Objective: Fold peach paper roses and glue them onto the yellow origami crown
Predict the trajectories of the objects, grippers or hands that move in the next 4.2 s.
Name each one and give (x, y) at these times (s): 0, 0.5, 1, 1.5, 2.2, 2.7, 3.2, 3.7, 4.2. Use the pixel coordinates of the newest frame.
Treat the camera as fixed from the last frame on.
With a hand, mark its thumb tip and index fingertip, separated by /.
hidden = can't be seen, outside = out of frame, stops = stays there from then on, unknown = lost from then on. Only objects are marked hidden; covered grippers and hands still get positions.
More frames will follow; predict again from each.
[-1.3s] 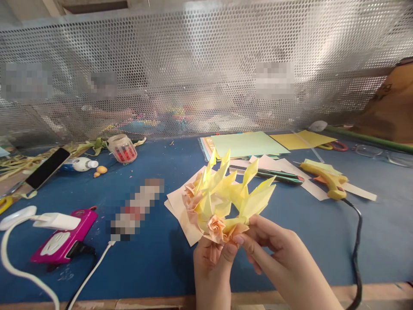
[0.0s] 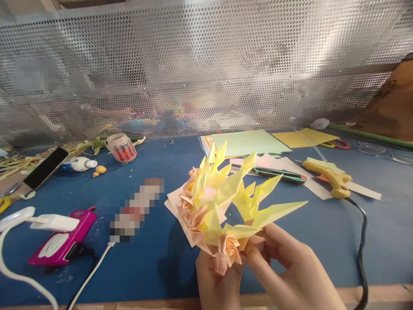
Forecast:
yellow origami crown with peach roses: (229, 211) (229, 211) (228, 207) (214, 203) stops
left hand: (244, 246)/(233, 227) (246, 246)/(234, 230) (244, 244)/(230, 224) (217, 229)/(220, 215) (215, 228)/(215, 215) unknown
right hand: (244, 241)/(251, 259) (243, 242)/(248, 255) (243, 235)/(245, 251) (279, 235)/(276, 221) (334, 177)/(342, 182) (329, 181)/(341, 179) (323, 180)/(331, 177) (318, 182)/(326, 179) (317, 182)/(325, 178)

